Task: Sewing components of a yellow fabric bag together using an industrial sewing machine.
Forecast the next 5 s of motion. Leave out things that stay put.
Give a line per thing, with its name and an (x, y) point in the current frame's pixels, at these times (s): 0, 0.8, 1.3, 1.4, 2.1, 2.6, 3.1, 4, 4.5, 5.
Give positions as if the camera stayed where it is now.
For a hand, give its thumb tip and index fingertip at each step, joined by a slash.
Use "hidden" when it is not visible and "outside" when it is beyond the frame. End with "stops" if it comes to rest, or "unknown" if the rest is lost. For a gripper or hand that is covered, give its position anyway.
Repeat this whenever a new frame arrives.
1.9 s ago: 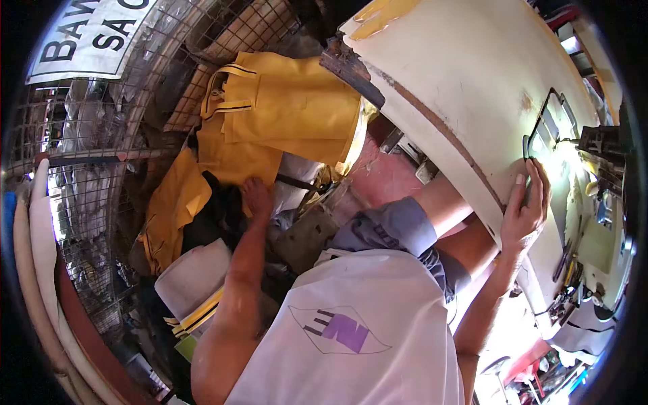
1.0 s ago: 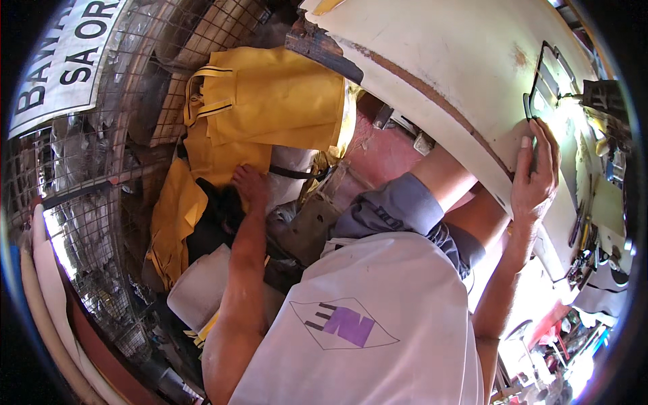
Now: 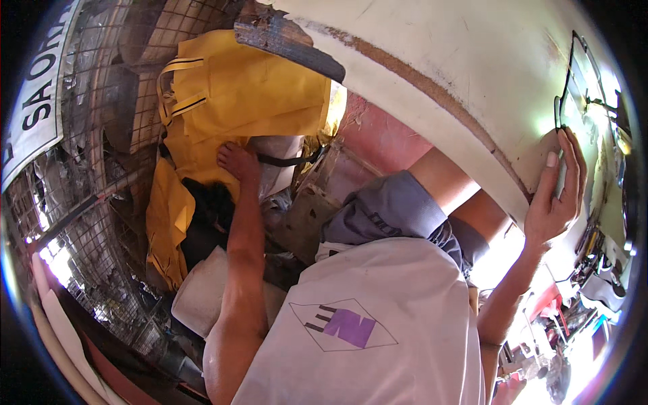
yellow fabric panel: (208, 154) (211, 154) (208, 159) (207, 174) (566, 85) (485, 73) (502, 126) (503, 75) (491, 69) (487, 68)
left hand: (250, 146)/(231, 147) (225, 152)/(218, 146) (208, 187)/(200, 177) (188, 203)/(182, 192) (443, 259)/(511, 253) (417, 19)/outside (506, 115)/(524, 50) outside outside outside
right hand: (558, 153)/(564, 131) (555, 154)/(562, 131) (549, 149)/(560, 131) (546, 149)/(558, 131) (580, 200)/(568, 153) (489, 232)/(561, 219) (555, 228)/(584, 207) (569, 180)/(582, 165) stops

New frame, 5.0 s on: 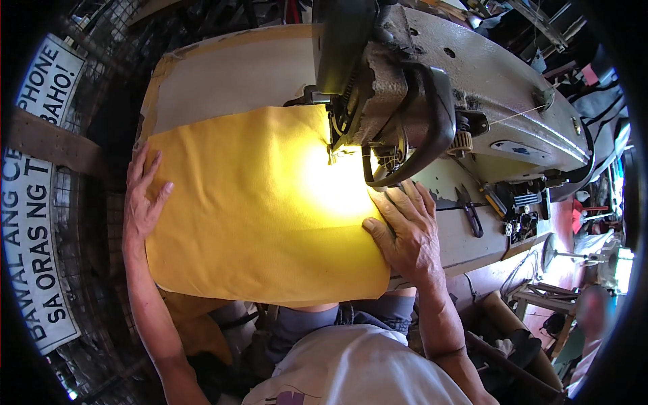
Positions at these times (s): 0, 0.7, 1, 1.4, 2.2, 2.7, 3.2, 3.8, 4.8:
yellow strap with black stripe: outside outside outside outside outside outside (236, 379) (344, 353) (330, 375)
left hand: (170, 183)/(160, 153) (169, 183)/(157, 152) (116, 198)/(116, 176) (187, 334)/(182, 329) outside (252, 403)/(239, 402) (267, 347)/(249, 329) (377, 346)/(397, 326) (379, 366)/(380, 358)
right hand: (371, 222)/(379, 194) (377, 217)/(391, 183) (411, 206)/(416, 187) (412, 204)/(412, 187) (425, 189)/(420, 172) (429, 186)/(424, 171) (331, 343)/(320, 340) (394, 336)/(403, 311) (402, 348)/(403, 333)

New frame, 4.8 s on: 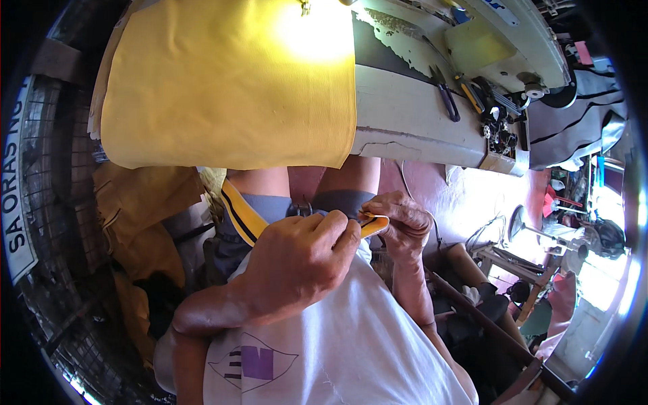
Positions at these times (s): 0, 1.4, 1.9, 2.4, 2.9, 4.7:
yellow fabric panel: (233, 86) (233, 86) (233, 86) (233, 86) (233, 86) (226, 74)
yellow strap with black stripe: (273, 231) (285, 208) (286, 205) (292, 204) (334, 152) (319, 64)
left hand: (342, 245)/(343, 230) (333, 211)/(333, 202) (335, 205)/(331, 201) (338, 198)/(333, 189) (332, 140)/(327, 140) (265, 41)/(265, 28)
right hand: (370, 231)/(371, 210) (345, 218)/(343, 208) (349, 208)/(345, 199) (346, 196)/(342, 190) (335, 164)/(340, 139) (319, 36)/(319, 40)

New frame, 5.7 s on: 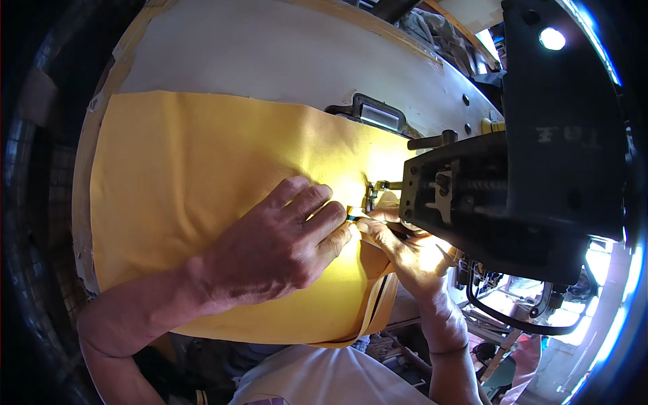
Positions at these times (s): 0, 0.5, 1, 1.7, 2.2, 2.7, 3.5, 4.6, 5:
yellow fabric panel: (238, 208) (253, 224) (276, 235) (291, 247) (296, 243) (296, 240) (285, 239) (278, 243) (278, 242)
yellow strap with black stripe: (377, 289) (376, 284) (369, 291) (374, 293) (374, 290) (374, 286) (364, 284) stops
left hand: (330, 250)/(343, 226) (326, 252)/(335, 230) (316, 258)/(339, 223) (337, 247)/(343, 234) (340, 239)/(355, 224) (337, 234)/(354, 217) (331, 224)/(351, 208) stops
right hand: (366, 228)/(366, 219) (371, 220)/(370, 210) (371, 260)/(357, 236) (385, 234)/(397, 223) (387, 228)/(389, 220) (395, 227)/(391, 207) (385, 215)/(381, 203) unknown

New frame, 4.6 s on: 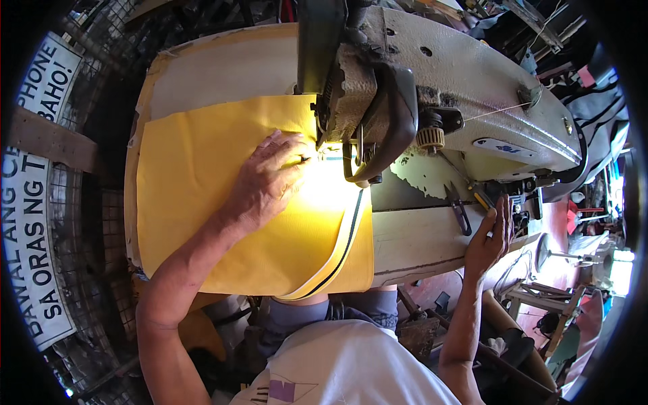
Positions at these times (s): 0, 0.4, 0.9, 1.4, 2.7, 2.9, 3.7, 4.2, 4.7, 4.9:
left hand: (301, 181)/(310, 164) (302, 183)/(310, 166) (299, 183)/(311, 168) (301, 178)/(309, 169) (286, 186)/(313, 168) (286, 186)/(312, 165) (283, 188)/(309, 172) (282, 186)/(308, 165) (283, 180)/(305, 159) (284, 179)/(305, 159)

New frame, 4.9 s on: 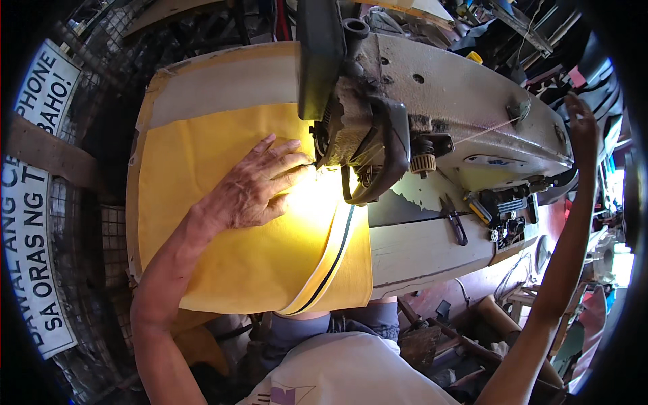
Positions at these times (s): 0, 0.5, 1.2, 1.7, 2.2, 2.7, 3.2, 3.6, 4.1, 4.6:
yellow fabric panel: (253, 211) (251, 211) (257, 225) (329, 253) (350, 231) (345, 235) (344, 234) (344, 233) (343, 233) (347, 224)
yellow strap with black stripe: (339, 243) (338, 238) (334, 246) (436, 255) (440, 206) (437, 200) (440, 200) (437, 199) stops
left hand: (284, 198)/(304, 178) (284, 195)/(301, 176) (288, 191)/(309, 165) (331, 209)/(304, 172) (323, 218)/(305, 181) (280, 199)/(285, 162) (307, 216)/(312, 184) (299, 217)/(291, 160) (311, 221)/(313, 186) (309, 211)/(315, 176)
right hand: (568, 102)/(567, 95) (559, 121)/(555, 116) (343, 311)/(346, 287) (423, 278)/(442, 247) (433, 229)/(454, 195) (337, 214)/(329, 195) (343, 215)/(331, 194) (343, 216)/(333, 193) (344, 218)/(329, 191) (490, 225)/(491, 189)

